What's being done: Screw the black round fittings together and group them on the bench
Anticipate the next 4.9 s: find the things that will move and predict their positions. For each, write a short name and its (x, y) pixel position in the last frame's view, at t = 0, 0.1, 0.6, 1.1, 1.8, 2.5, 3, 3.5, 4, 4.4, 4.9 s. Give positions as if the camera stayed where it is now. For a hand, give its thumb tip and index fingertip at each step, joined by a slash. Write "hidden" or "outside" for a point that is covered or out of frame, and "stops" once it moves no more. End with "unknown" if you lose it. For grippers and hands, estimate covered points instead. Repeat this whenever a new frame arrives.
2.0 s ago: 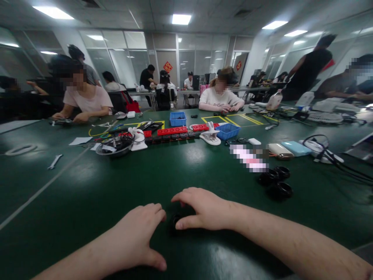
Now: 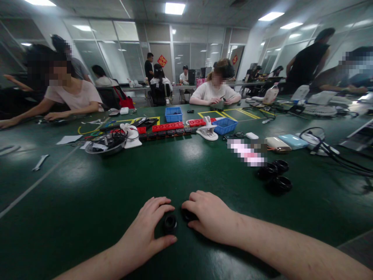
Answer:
small black threaded fitting: (170, 223) (170, 223) (170, 223) (170, 223) (169, 212) (178, 174) (203, 177) (265, 224) (303, 199) (298, 184) (297, 183)
left hand: (171, 234)/(175, 212) (172, 241)/(176, 206) (167, 246)/(169, 198) (167, 247)/(168, 198) (168, 247)/(162, 194) (169, 246)/(162, 195) (168, 244)/(162, 195) stops
right hand: (190, 224)/(186, 212) (191, 222)/(185, 210) (194, 221)/(180, 215) (175, 243)/(169, 202) (163, 225)/(167, 212) (173, 179)/(177, 173) (199, 180)/(201, 176) (263, 229)/(257, 217) (299, 198)/(298, 194) (293, 183)/(298, 179) (290, 186)/(293, 175)

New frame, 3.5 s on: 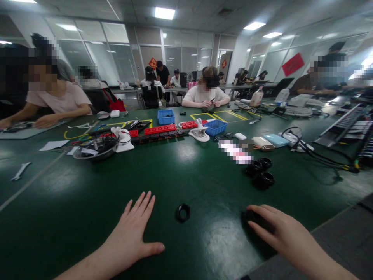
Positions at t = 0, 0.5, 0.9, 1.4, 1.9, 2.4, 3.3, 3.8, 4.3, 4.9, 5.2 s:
small black threaded fitting: (252, 217) (284, 191) (280, 179) (280, 177) (277, 177) stops
black ring nut: (183, 212) (183, 212) (183, 212) (183, 212) (183, 212) (183, 212) (183, 212) hidden hidden (264, 211) (283, 211)
right hand: (250, 221)/(245, 211) (280, 191)/(280, 187) (276, 178)/(280, 174) (273, 181)/(276, 171) (274, 181)/(274, 173) (276, 181)/(272, 173) (285, 179)/(285, 170) (168, 241)/(165, 199) (198, 213)/(187, 198) (256, 210)/(254, 204) (276, 209)/(276, 204)

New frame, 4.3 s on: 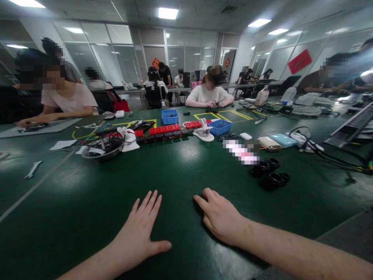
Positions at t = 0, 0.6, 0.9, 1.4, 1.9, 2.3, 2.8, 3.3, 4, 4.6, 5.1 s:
black ring nut: hidden (272, 212) (292, 212) (295, 191) (297, 173) (287, 174) (282, 175) (283, 176) hidden hidden hidden
right hand: (204, 214)/(193, 198) (264, 211)/(261, 205) (284, 211)/(284, 206) unknown

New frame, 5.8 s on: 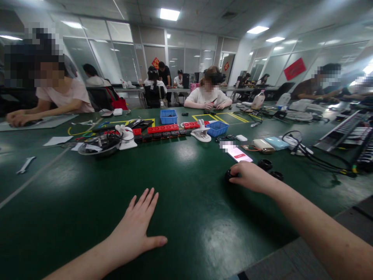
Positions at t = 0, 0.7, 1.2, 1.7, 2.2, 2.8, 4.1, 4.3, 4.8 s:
large black round fitting: (231, 176) (158, 184) (145, 164) (153, 156) (160, 150) hidden (161, 153) stops
left hand: (165, 237)/(159, 194) (173, 277)/(189, 243) (173, 273)/(189, 238) (173, 279)/(188, 237) outside/(189, 238) (172, 278)/(189, 237) (170, 279)/(188, 239) (170, 279)/(189, 238) (170, 275)/(190, 236)
right hand: (231, 180)/(233, 181) (157, 190)/(158, 185) (142, 168)/(143, 163) unknown

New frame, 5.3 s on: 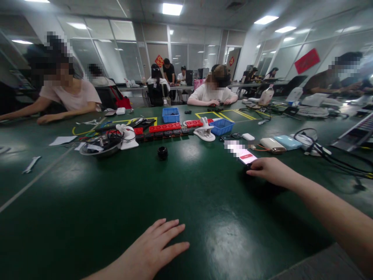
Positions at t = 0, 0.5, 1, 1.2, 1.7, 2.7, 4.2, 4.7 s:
large black round fitting: (250, 170) (182, 163) (173, 150) stops
left hand: outside/(193, 247) outside/(191, 247) (176, 265)/(189, 245) (175, 264)/(189, 245) (174, 270)/(189, 245) (171, 260)/(189, 245) outside/(192, 245) (175, 269)/(190, 244)
right hand: (248, 172)/(251, 174) (180, 166)/(183, 166) (171, 151)/(173, 148) (170, 151)/(172, 150) (171, 152)/(174, 143) (171, 152)/(172, 141) (277, 191)/(278, 184) (273, 188)/(276, 185)

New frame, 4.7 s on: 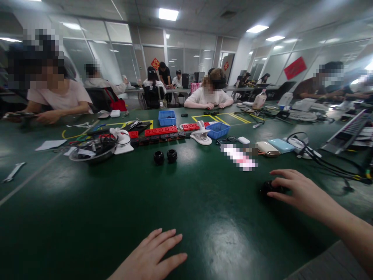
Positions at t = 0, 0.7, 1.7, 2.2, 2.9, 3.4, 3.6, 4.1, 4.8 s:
large black round fitting: (270, 189) (235, 198) (159, 163) (157, 164) (158, 168) stops
left hand: outside/(187, 256) (171, 279)/(188, 257) (173, 278)/(185, 257) (173, 273)/(184, 256) (173, 278)/(186, 256) (172, 277)/(186, 256) outside/(187, 256) outside/(188, 256) outside/(187, 256)
right hand: (269, 193)/(272, 190) (235, 204)/(235, 203) (151, 171)/(157, 160) (150, 172)/(154, 158) (155, 154)/(157, 151) (176, 146)/(175, 143) (254, 144)/(255, 138) (280, 188)/(283, 179) (279, 187)/(280, 184)

